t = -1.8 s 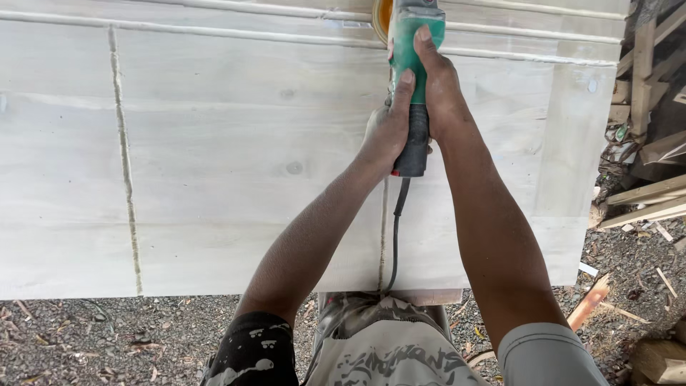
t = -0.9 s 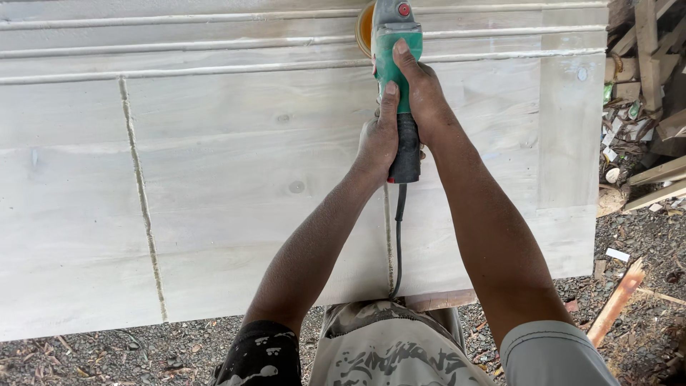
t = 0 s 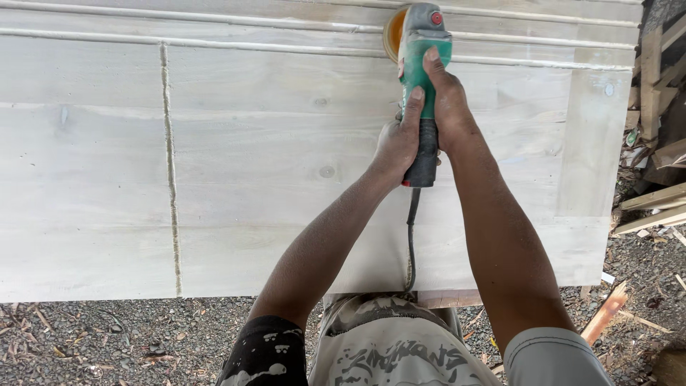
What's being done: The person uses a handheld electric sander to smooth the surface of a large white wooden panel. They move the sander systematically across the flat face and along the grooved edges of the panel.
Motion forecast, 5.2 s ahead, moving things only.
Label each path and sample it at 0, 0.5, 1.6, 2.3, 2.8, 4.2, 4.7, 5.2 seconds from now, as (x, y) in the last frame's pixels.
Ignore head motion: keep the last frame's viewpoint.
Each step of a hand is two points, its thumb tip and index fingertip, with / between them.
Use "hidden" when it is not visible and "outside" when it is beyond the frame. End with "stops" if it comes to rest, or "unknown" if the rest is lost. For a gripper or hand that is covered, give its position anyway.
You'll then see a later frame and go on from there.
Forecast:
green and black corded electric sander: (421, 91) (324, 111) (465, 267) (196, 313) (146, 62) (369, 36) (307, 46) (381, 53)
left hand: (416, 90)/(431, 121) (309, 111)/(351, 137) (456, 281)/(448, 296) (173, 356)/(239, 314) (104, 62)/(184, 102) (355, 30)/(376, 79) (287, 41)/(328, 87) (370, 47)/(395, 91)
right hand: (438, 48)/(403, 77) (313, 71)/(301, 94) (485, 265)/(454, 242) (150, 338)/(180, 283) (108, 25)/(153, 43) outside/(363, 26) (293, 5)/(295, 35) (380, 16)/(367, 41)

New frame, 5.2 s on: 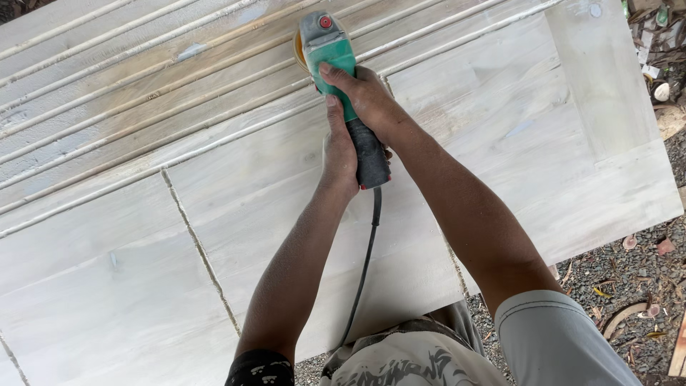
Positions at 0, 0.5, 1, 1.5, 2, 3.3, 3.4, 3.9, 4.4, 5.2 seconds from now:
green and black corded electric sander: (344, 96) (413, 63) (334, 105) (190, 184) (257, 160) (360, 117) (327, 132) (188, 201) (122, 240) (241, 181)
left hand: (330, 101)/(374, 121) (405, 63)/(433, 96) (320, 110)/(356, 125) (172, 199)/(238, 195) (239, 170)/(295, 173) (347, 121)/(382, 143) (314, 136)/(353, 151) (166, 213)/(225, 202) (94, 256)/(164, 236) (228, 191)/(281, 196)
right hand: (327, 70)/(329, 87) (408, 28)/(394, 52) (311, 79)/(314, 97) (155, 174)/(181, 176) (225, 145)/(247, 145) (347, 90)/(344, 106) (308, 105)/(311, 118) (149, 191)/(177, 191) (74, 237)/(117, 225) (210, 166)/(229, 170)

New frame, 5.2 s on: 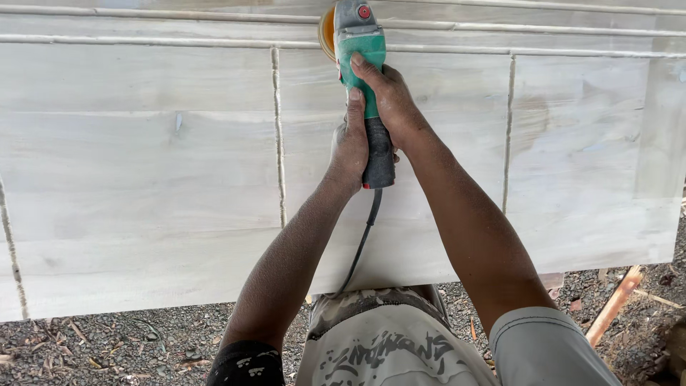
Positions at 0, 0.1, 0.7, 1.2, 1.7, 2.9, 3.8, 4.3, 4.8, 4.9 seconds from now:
green and black corded electric sander: (364, 91) (388, 92) (503, 80) (440, 68) (295, 72) (134, 48) (194, 39) (63, 34) (146, 33) (165, 31)
left hand: (354, 93)/(384, 124) (379, 91)/(403, 124) (500, 77)/(497, 119) (437, 56)/(445, 99) (279, 70)/(323, 98) (99, 51)/(184, 81) (172, 41)/(233, 84) (24, 38)/(120, 70) (118, 33)/(192, 69) (138, 33)/(208, 72)
right hand: (359, 58)/(346, 77) (386, 57)/(369, 77) (523, 41)/(486, 58) (454, 26)/(428, 39) (285, 32)/(279, 48) (87, 15)/(127, 35) (164, 0)/(178, 29) outside/(55, 26) outside/(133, 20) outside/(151, 22)

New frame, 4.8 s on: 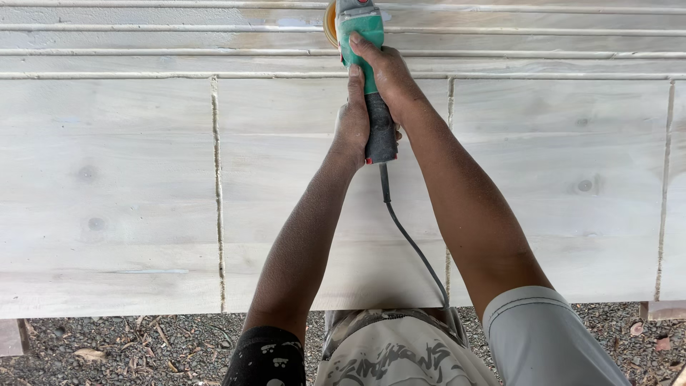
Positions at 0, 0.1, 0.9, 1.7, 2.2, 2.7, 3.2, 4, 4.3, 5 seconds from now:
green and black corded electric sander: (368, 69) (383, 67) (479, 66) (532, 41) (400, 39) (284, 80) (349, 27) (394, 20) (371, 18) (351, 22)
left hand: (356, 70)/(390, 98) (370, 69)/(401, 100) (470, 63)/(484, 105) (529, 36)/(525, 82) (389, 34)/(414, 74) (265, 80)/(311, 99) (336, 21)/(375, 57) (382, 13)/(406, 54) (358, 13)/(387, 53) (338, 21)/(374, 60)
right hand: (357, 37)/(346, 58) (372, 38)/(360, 60) (486, 32)/(457, 53) (549, 6)/(518, 20) (400, 3)/(387, 23) (261, 50)/(269, 68) outside/(327, 13) outside/(378, 9) outside/(358, 7) outside/(332, 13)

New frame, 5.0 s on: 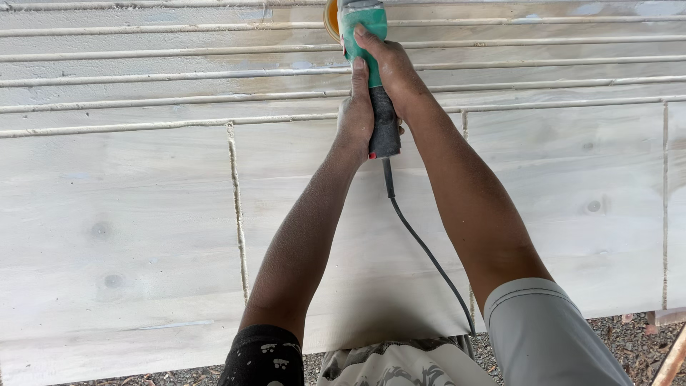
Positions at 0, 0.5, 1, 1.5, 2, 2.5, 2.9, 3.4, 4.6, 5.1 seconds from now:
green and black corded electric sander: (370, 64) (431, 64) (537, 66) (487, 66) (391, 70) (311, 80) (418, 71) (564, 73) (261, 104) (275, 104)
left hand: (359, 66)/(391, 98) (422, 62)/(443, 100) (537, 60)/(528, 102) (485, 61)/(490, 105) (380, 68)/(405, 106) (297, 83)/(341, 107) (409, 69)/(434, 104) (562, 68)/(557, 107) (245, 107)/(298, 128) (260, 112)/(310, 132)
right hand: (361, 35)/(348, 55) (432, 29)/(406, 50) (556, 31)/(521, 47) (500, 29)/(472, 42) (387, 37)/(373, 54) (297, 51)/(293, 69) (416, 38)/(394, 58) (585, 40)/(544, 57) (237, 78)/(240, 96) (252, 83)/(257, 95)

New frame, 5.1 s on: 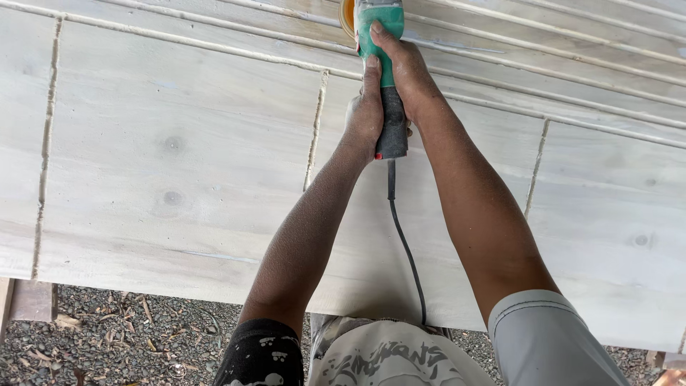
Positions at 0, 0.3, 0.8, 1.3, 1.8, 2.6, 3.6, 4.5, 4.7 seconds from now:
green and black corded electric sander: (384, 62) (437, 82) (522, 106) (399, 97) (229, 65) (379, 104) (354, 102) (187, 75) (250, 88)
left hand: (371, 65)/(402, 101) (430, 78)/(446, 110) (521, 105)/(515, 146) (389, 95)/(408, 129) (203, 64)/(264, 94) (366, 100)/(391, 136) (342, 96)/(367, 134) (162, 76)/(226, 112) (232, 87)/(278, 123)
right hand: (378, 33)/(362, 51) (440, 49)/(415, 67) (539, 79)/(508, 84) (404, 66)/(387, 78) (204, 30)/(217, 53) (378, 71)/(361, 88) (357, 67)/(344, 82) (157, 42)/(173, 67) (232, 57)/(233, 76)

